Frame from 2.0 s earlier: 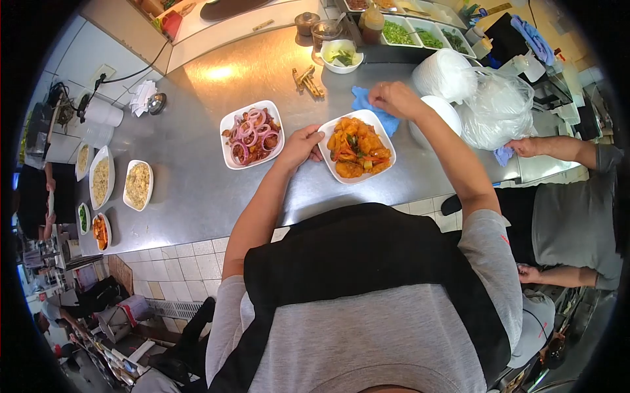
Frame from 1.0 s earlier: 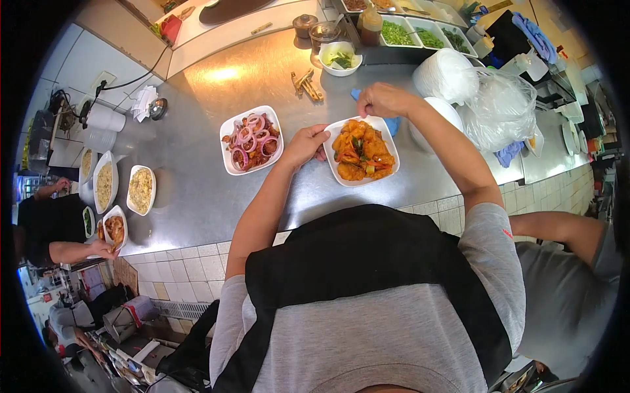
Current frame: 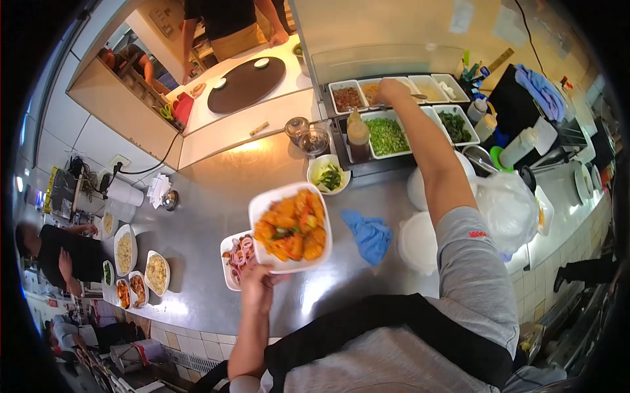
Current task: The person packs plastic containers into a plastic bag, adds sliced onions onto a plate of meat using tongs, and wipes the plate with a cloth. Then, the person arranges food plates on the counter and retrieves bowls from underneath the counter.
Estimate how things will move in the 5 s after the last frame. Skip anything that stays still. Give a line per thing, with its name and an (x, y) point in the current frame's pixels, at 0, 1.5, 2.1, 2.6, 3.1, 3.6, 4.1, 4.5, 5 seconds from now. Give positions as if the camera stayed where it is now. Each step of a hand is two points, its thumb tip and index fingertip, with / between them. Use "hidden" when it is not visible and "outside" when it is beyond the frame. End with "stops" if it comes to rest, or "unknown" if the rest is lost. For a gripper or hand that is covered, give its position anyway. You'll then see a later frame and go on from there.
white square plate of orange glazed food with herbs: (290, 227) (332, 90) (318, 89) (407, 132) (409, 142) (370, 120) (198, 198) (193, 228) (189, 219)
metal condiment spoon: (411, 95) (373, 69) (400, 95) stops
squeeze bottle of yellow-brown sauce: (485, 126) (485, 126) (486, 127) (500, 89) (485, 120) (486, 103) (488, 125) stops
left hand: (268, 266)/(273, 252) (319, 108)/(323, 109) (292, 123)/(300, 120) (377, 153)/(384, 151) (378, 161)/(389, 164) (339, 156)/(348, 150) (192, 227)/(196, 223) (192, 248)/(196, 243) (183, 239)/(183, 232)
right hand: (376, 102)/(384, 95) (381, 73)/(380, 72) (484, 125)/(487, 128) (493, 70)/(503, 58) (468, 139)/(467, 121) (481, 104)/(493, 84) (488, 110)/(504, 99) (357, 247)/(358, 248) (264, 279)/(269, 264)

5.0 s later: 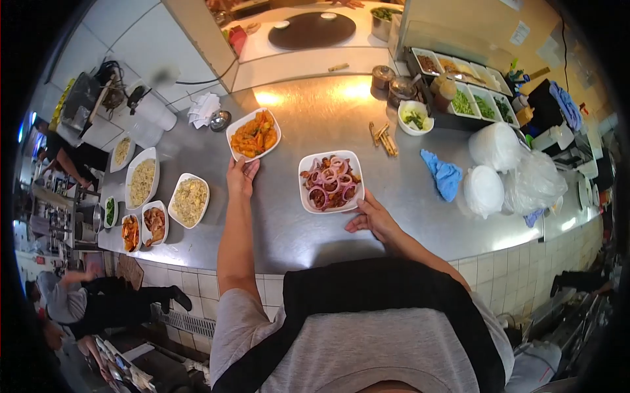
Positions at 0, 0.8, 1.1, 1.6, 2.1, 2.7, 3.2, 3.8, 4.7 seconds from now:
white square plate of meat with red onion rings: (332, 182) (318, 159) stops
wooden clothespin: (373, 134) (373, 134) (373, 134) (365, 119) (374, 132) (374, 132) (374, 132) hidden hidden
left hand: (242, 157)/(240, 151) (239, 148)/(239, 142) (239, 147)/(239, 141) (239, 148)/(239, 142) (240, 148)/(239, 142) (240, 148)/(239, 142) (239, 148)/(240, 143) (239, 146)/(239, 141) (296, 227)/(304, 227)
right hand: (359, 199)/(356, 188) (380, 116)/(378, 114) (390, 129)/(383, 125) (367, 113)/(362, 109) (398, 129)/(397, 127) (392, 155)/(397, 153) (368, 136)/(370, 133) (334, 85)/(329, 65) (425, 276)/(430, 278)

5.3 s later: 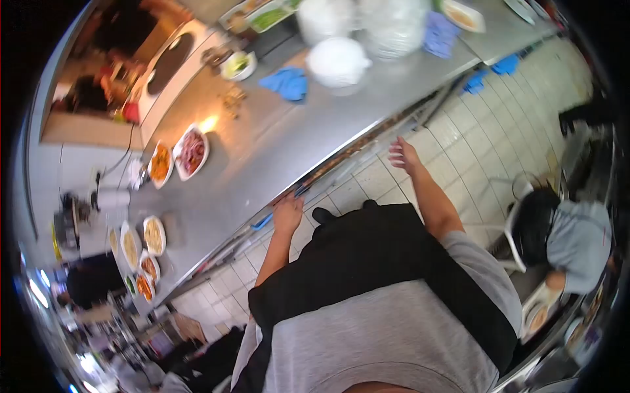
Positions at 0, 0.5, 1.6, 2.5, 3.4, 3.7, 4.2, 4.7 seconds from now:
white square plate of orange glazed food with herbs: (160, 164) (160, 164) (160, 164) (157, 161) (152, 115) stops
white square plate of meat with red onion rings: (191, 152) (191, 152) (191, 152) (184, 148) (169, 84) stops
dark wooden clothespin: hidden hidden (218, 108) (161, 76) stops
white square plate of roast chicken: (150, 266) (150, 266) (150, 266) (150, 266) (150, 266) (149, 267) (163, 218) (191, 174)
white square plate of egg fried rice: (155, 235) (155, 235) (155, 235) (155, 235) (155, 235) (154, 236) (181, 180) (220, 129)
left hand: (302, 199)/(293, 196) (309, 217)/(303, 210) (220, 214)/(225, 206) (157, 179)/(156, 176) (133, 251)/(130, 261) (156, 277)/(159, 276) (168, 238)/(164, 232) (187, 201)/(184, 200)
right hand: (400, 136)/(392, 145) (431, 111)/(408, 109) (179, 131)/(183, 123) (195, 147)/(196, 133) (159, 155)/(163, 155) (152, 225)/(152, 222) (185, 170)/(183, 161) outside

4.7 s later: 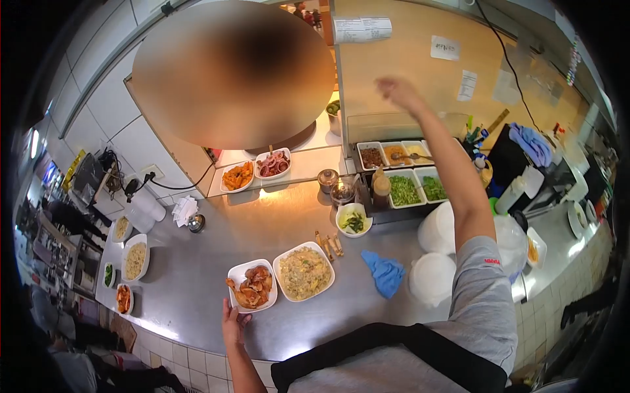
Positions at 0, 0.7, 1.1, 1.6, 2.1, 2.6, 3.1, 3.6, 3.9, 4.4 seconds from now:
white square plate of orange stir-fry with carrots and chilies: (124, 299) (124, 299) (124, 299) (124, 299) (124, 299) (124, 299) (124, 299) (125, 300) (141, 308) (193, 308)
white paper order ticket: (376, 28) (386, 47) (270, 249) (204, 296) (190, 273) (169, 193) (186, 207) stops
left hand: (235, 308)/(229, 299) (243, 327)/(232, 321) (273, 288)/(265, 264) (195, 303)/(198, 286) (192, 280)/(192, 268) (170, 197)/(168, 191) (132, 268)/(126, 271) (129, 312)/(133, 312) (144, 326)/(146, 323) (194, 327)/(196, 320)
right hand: (376, 85)/(375, 83) (391, 33)/(388, 37) (279, 241)/(275, 232) (194, 281)/(194, 276) (181, 259)/(181, 248) (269, 267)/(268, 257) (240, 254)/(242, 246) (223, 272)/(222, 266) (241, 281)/(239, 274) (289, 306)/(287, 299)

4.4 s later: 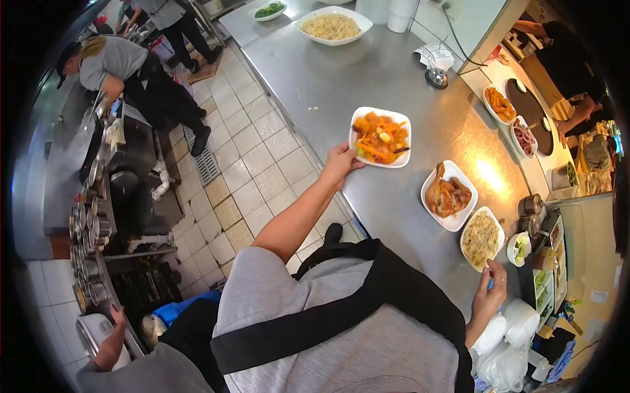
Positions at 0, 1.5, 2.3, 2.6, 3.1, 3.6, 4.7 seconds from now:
metal condiment spoon: (559, 272) (559, 272) (559, 272) (559, 272) (559, 272) (557, 260) (581, 247)
white square plate of orange stir-fry with carrots and chilies: (380, 138) (433, 140) (496, 305) (498, 304) (512, 286) (558, 235) (563, 236)
left hand: (357, 152)/(363, 146) (406, 158)/(406, 150) (476, 303)/(482, 296) (479, 303)/(484, 295) (494, 284)/(497, 277) (546, 232)/(545, 231) (557, 234)/(554, 232)
right hand: (488, 270)/(491, 263) (538, 319)/(540, 316) (512, 303)/(511, 302) (513, 301)/(513, 302) (552, 293)/(552, 288) (558, 263)/(557, 263) (581, 252)/(580, 248)

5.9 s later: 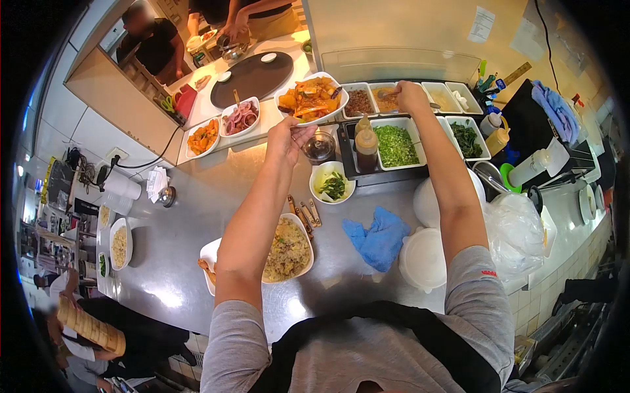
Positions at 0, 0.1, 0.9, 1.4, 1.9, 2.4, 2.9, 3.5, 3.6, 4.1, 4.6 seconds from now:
metal condiment spoon: (404, 97) (401, 100) (422, 101) (412, 105) stops
squeeze bottle of yellow-brown sauce: (497, 140) (497, 140) (497, 140) (499, 140) (509, 113) (466, 183) (468, 199) (499, 129) (498, 137) (503, 148) (512, 168)
white square plate of orange stir-fry with carrots and chilies: (311, 99) (310, 99) (312, 104) (318, 130) (345, 190) (365, 220) (381, 228) (190, 271) (172, 291) (181, 310) (183, 284)
left hand: (295, 119)/(302, 120) (294, 120)/(301, 120) (290, 127)/(297, 127) (286, 166)/(297, 158) (312, 226)/(322, 214) (338, 247)/(343, 242) (348, 255)/(358, 246) (196, 311)/(191, 294) (185, 321)/(181, 309) (192, 324)/(192, 317) (199, 311)/(204, 305)
right hand: (400, 95)/(397, 92) (396, 100)/(393, 99) (387, 93)/(389, 92) (495, 121)/(506, 116) (506, 98)/(522, 95) (444, 207)/(433, 189) (452, 213)/(451, 171) (493, 129)/(508, 124) (493, 133)/(508, 130) (503, 112)/(498, 113) (361, 271)/(362, 258)

